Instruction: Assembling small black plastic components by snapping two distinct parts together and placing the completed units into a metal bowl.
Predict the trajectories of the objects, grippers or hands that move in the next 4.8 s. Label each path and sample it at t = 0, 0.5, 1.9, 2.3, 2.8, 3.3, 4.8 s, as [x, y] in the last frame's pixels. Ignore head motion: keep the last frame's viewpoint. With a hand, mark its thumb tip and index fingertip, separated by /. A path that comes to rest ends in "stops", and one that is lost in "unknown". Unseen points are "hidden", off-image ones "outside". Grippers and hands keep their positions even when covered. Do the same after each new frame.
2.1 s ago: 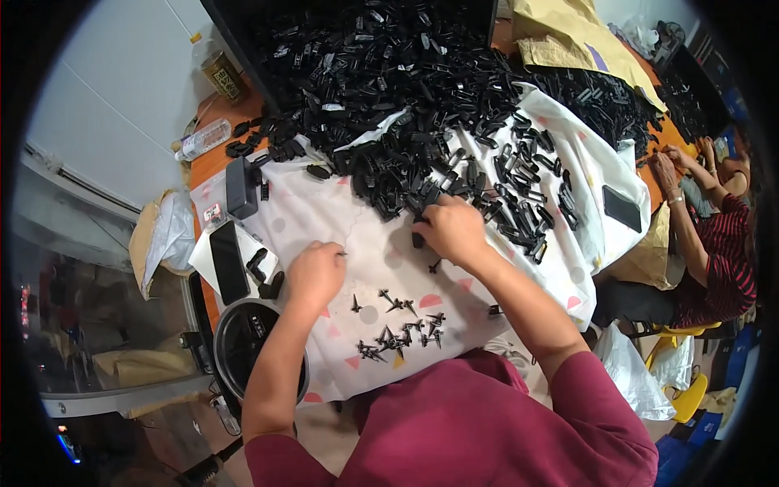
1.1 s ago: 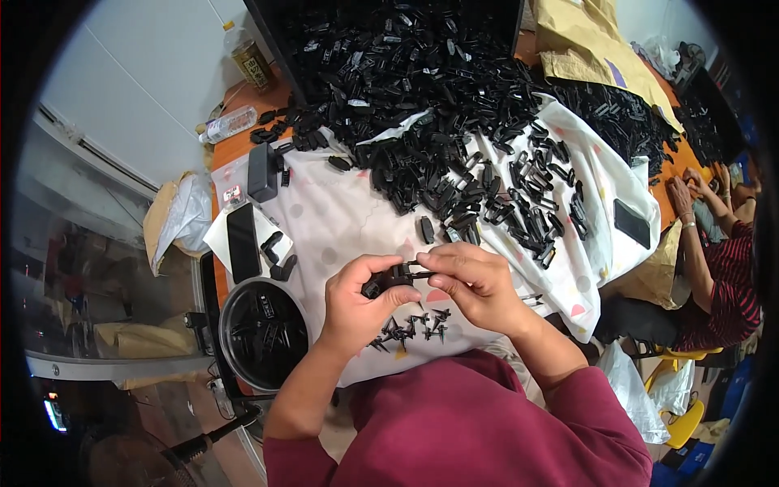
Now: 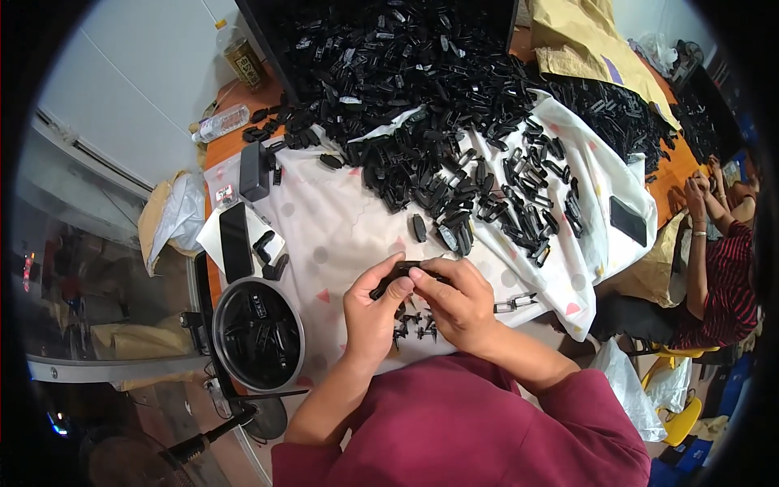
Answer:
black plastic clip: [399, 274] [258, 310] hidden hidden hidden hidden hidden
black plastic clip: hidden hidden [435, 241] [420, 261] [411, 272] [259, 303] hidden
left hand: [408, 279]/[399, 260] [268, 325]/[262, 316] [416, 255]/[418, 235] [416, 271]/[410, 245] [412, 279]/[411, 254] [270, 323]/[262, 313] [436, 258]/[427, 253]
right hand: [421, 291]/[417, 268] [429, 256]/[424, 242] [454, 249]/[453, 224] [446, 271]/[439, 246] [432, 294]/[423, 269] [425, 294]/[427, 282] [473, 248]/[471, 225]

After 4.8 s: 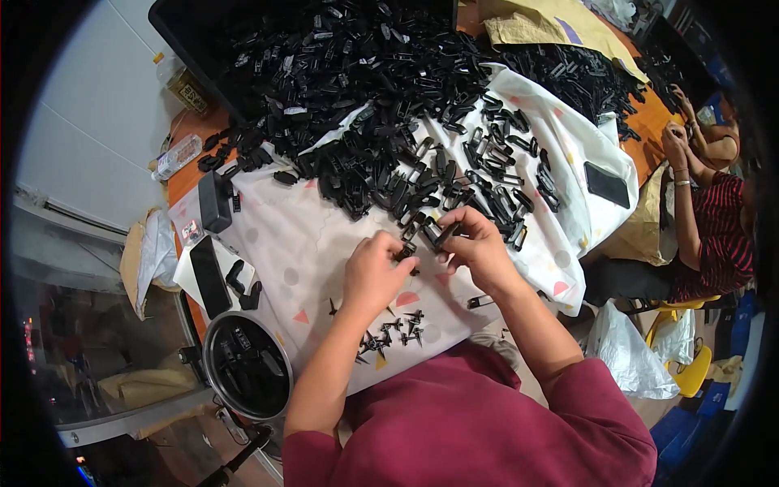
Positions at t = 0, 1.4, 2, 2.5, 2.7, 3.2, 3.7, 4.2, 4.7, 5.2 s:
black plastic clip: [404, 252] [400, 281] hidden hidden hidden hidden hidden hidden hidden hidden
black plastic loop piece: [446, 235] [415, 284] hidden hidden hidden hidden hidden hidden hidden hidden
black plastic clip: hidden hidden hidden [374, 230] [382, 266] [379, 268] [381, 277] [385, 287] [403, 284] hidden
black plastic loop piece: hidden hidden hidden [433, 241] [419, 257] [399, 262] [419, 268] [408, 283] hidden hidden
left hand: [408, 260]/[397, 257] [389, 287]/[386, 266] [386, 208]/[381, 210] [378, 236]/[377, 226] [395, 273]/[394, 250] [395, 273]/[389, 255] [401, 288]/[391, 266] [397, 296]/[387, 279] [387, 286]/[391, 266] [353, 208]/[345, 202]
right hand: [443, 245]/[438, 221] [409, 294]/[418, 281] [436, 246]/[445, 236] [444, 242]/[440, 228] [423, 249]/[416, 232] [408, 272]/[392, 250] [429, 276]/[416, 258] [427, 296]/[410, 276] [412, 300]/[408, 277] [434, 241]/[440, 222]

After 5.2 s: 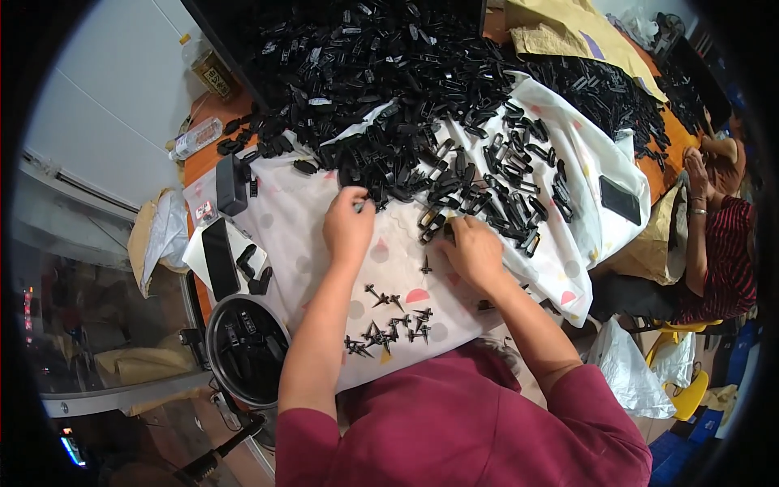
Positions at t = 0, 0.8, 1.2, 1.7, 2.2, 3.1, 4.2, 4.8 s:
black plastic loop piece: [448, 230] [457, 239] [449, 240] [433, 266] [429, 268] hidden hidden hidden
black plastic clip: hidden hidden hidden hidden hidden hidden [396, 238] [387, 253]
left hand: [368, 203]/[360, 197] [372, 204]/[377, 197] [412, 268]/[409, 248] [406, 281]/[406, 256] [410, 274]/[411, 252] [347, 178]/[342, 179] [394, 257]/[391, 240] [390, 267]/[382, 243]
right hand: [446, 241]/[453, 223] [453, 248]/[451, 222] [447, 252]/[453, 225] [446, 282]/[437, 250] [437, 283]/[430, 254] [412, 224]/[413, 216] [409, 226]/[404, 220] [437, 260]/[416, 242]

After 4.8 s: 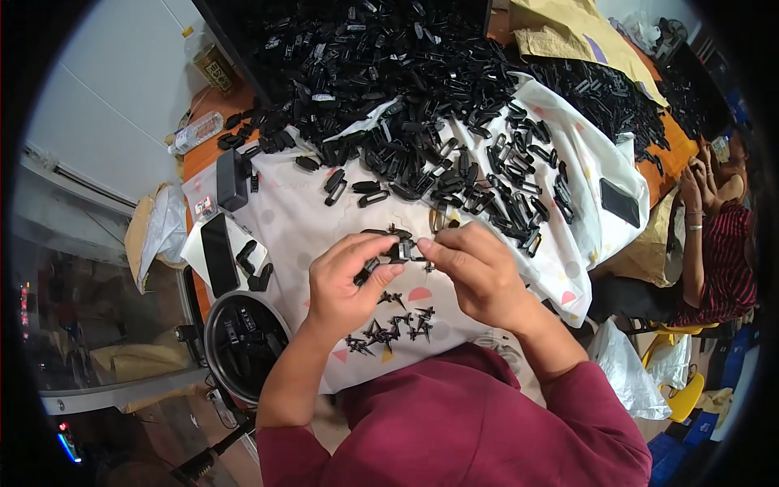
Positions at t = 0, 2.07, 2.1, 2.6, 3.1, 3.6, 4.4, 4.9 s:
black plastic clip: [396, 251] [386, 230] stops
black plastic clip: hidden [372, 278] [372, 278] [383, 278] [360, 255] hidden hidden hidden
black plastic clip: [365, 187] [365, 187] [365, 187] [365, 187] [365, 187] [371, 188] [387, 254] [398, 264]
black plastic loop piece: hidden [393, 249] [393, 249] [393, 249] [406, 243] [416, 239] [415, 247] [419, 261]
left hand: [397, 265]/[390, 241] [374, 292]/[365, 268] [374, 293]/[365, 269] [384, 287]/[380, 266] [336, 235]/[345, 230] [359, 193]/[363, 188] [398, 265]/[389, 236] [404, 273]/[402, 249]
right hand: [445, 259]/[426, 241] [394, 290]/[386, 274] [398, 289]/[387, 272] [418, 295]/[392, 274] [387, 272]/[389, 259] [417, 248]/[419, 234] [432, 261]/[420, 234] [436, 276]/[418, 254]

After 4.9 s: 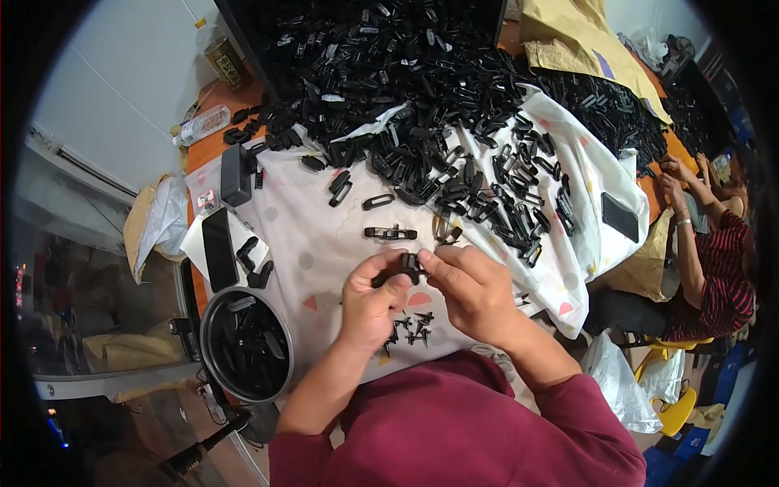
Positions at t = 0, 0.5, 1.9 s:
black plastic clip: [391, 234] [391, 234] [388, 254]
left hand: [407, 277]/[406, 253] [365, 262]/[376, 258] [385, 266]/[379, 248]
right hand: [438, 281]/[422, 258] [391, 278]/[396, 263] [423, 240]/[415, 229]

